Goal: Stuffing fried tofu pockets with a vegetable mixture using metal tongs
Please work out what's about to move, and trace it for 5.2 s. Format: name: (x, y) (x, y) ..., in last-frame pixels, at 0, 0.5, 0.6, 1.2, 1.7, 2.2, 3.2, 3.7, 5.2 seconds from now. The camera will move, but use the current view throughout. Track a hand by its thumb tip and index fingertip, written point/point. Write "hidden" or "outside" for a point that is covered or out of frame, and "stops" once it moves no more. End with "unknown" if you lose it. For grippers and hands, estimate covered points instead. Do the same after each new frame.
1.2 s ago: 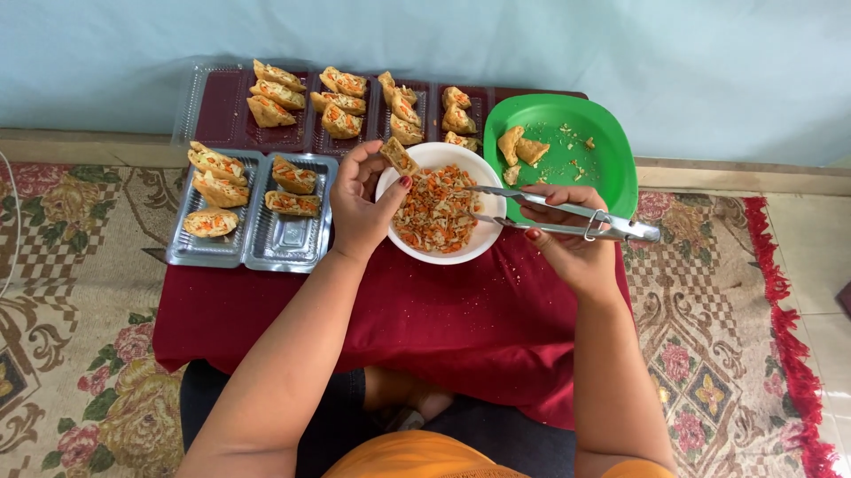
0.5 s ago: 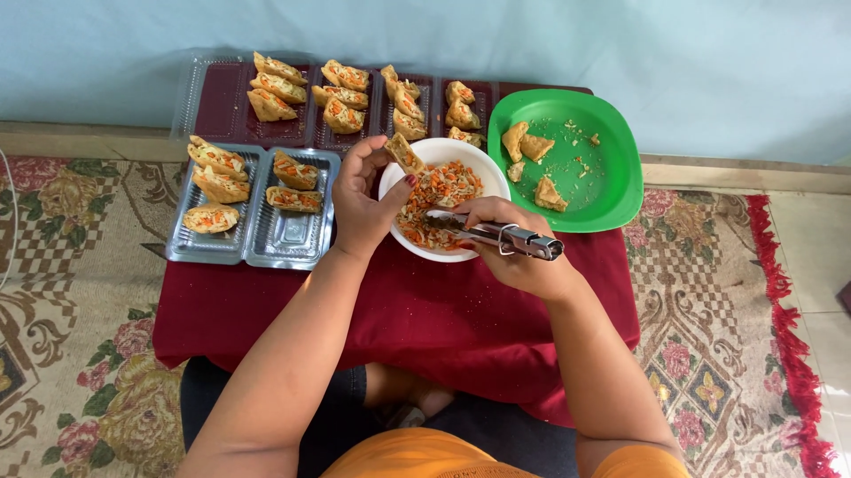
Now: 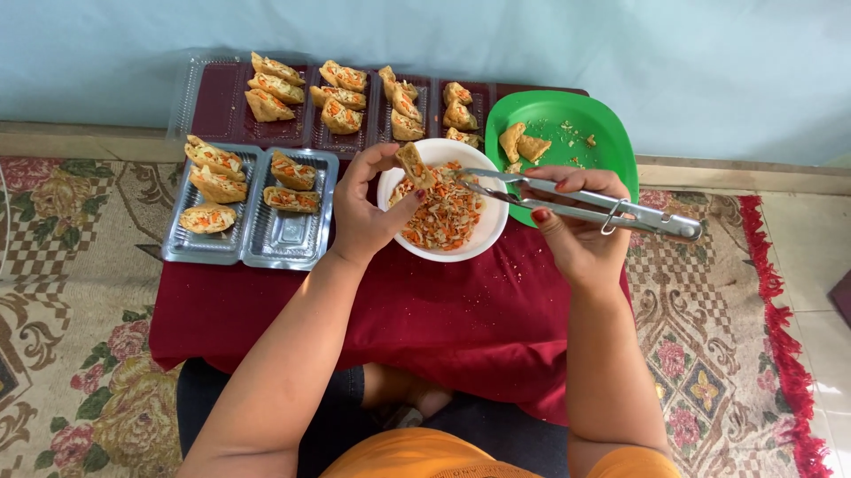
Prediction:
metal tongs: (580, 204) (547, 197) (547, 196) (545, 197) (537, 202) (561, 207) (510, 214) (510, 130) (550, 106)
right hand: (536, 205)/(566, 192) (502, 197)/(531, 181) (504, 197)/(530, 180) (499, 199)/(527, 180) (492, 206)/(522, 186) (517, 210)/(548, 187) (473, 209)/(481, 195) (482, 171)/(475, 134) (506, 135)/(511, 108)

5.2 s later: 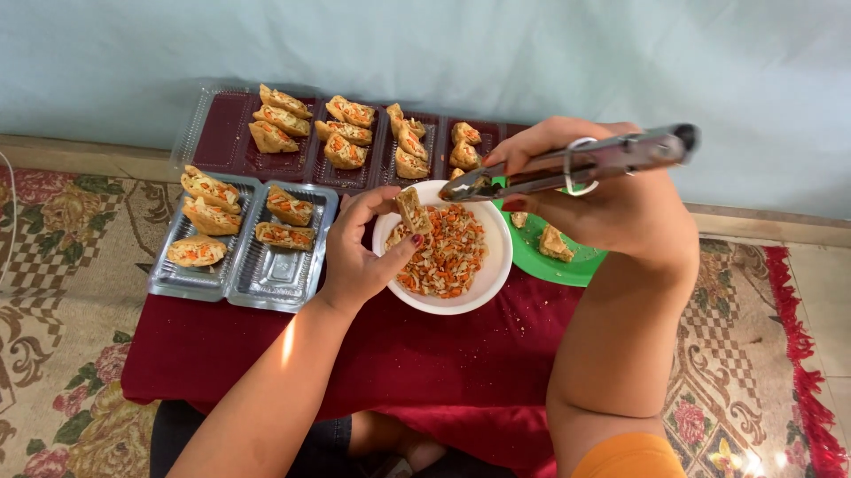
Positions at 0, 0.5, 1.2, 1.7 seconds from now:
metal tongs: (558, 169) (537, 197) (533, 199) (479, 193)
right hand: (510, 195)/(515, 169) (479, 205)/(482, 192) (486, 207)/(478, 191) (466, 222)/(452, 206)

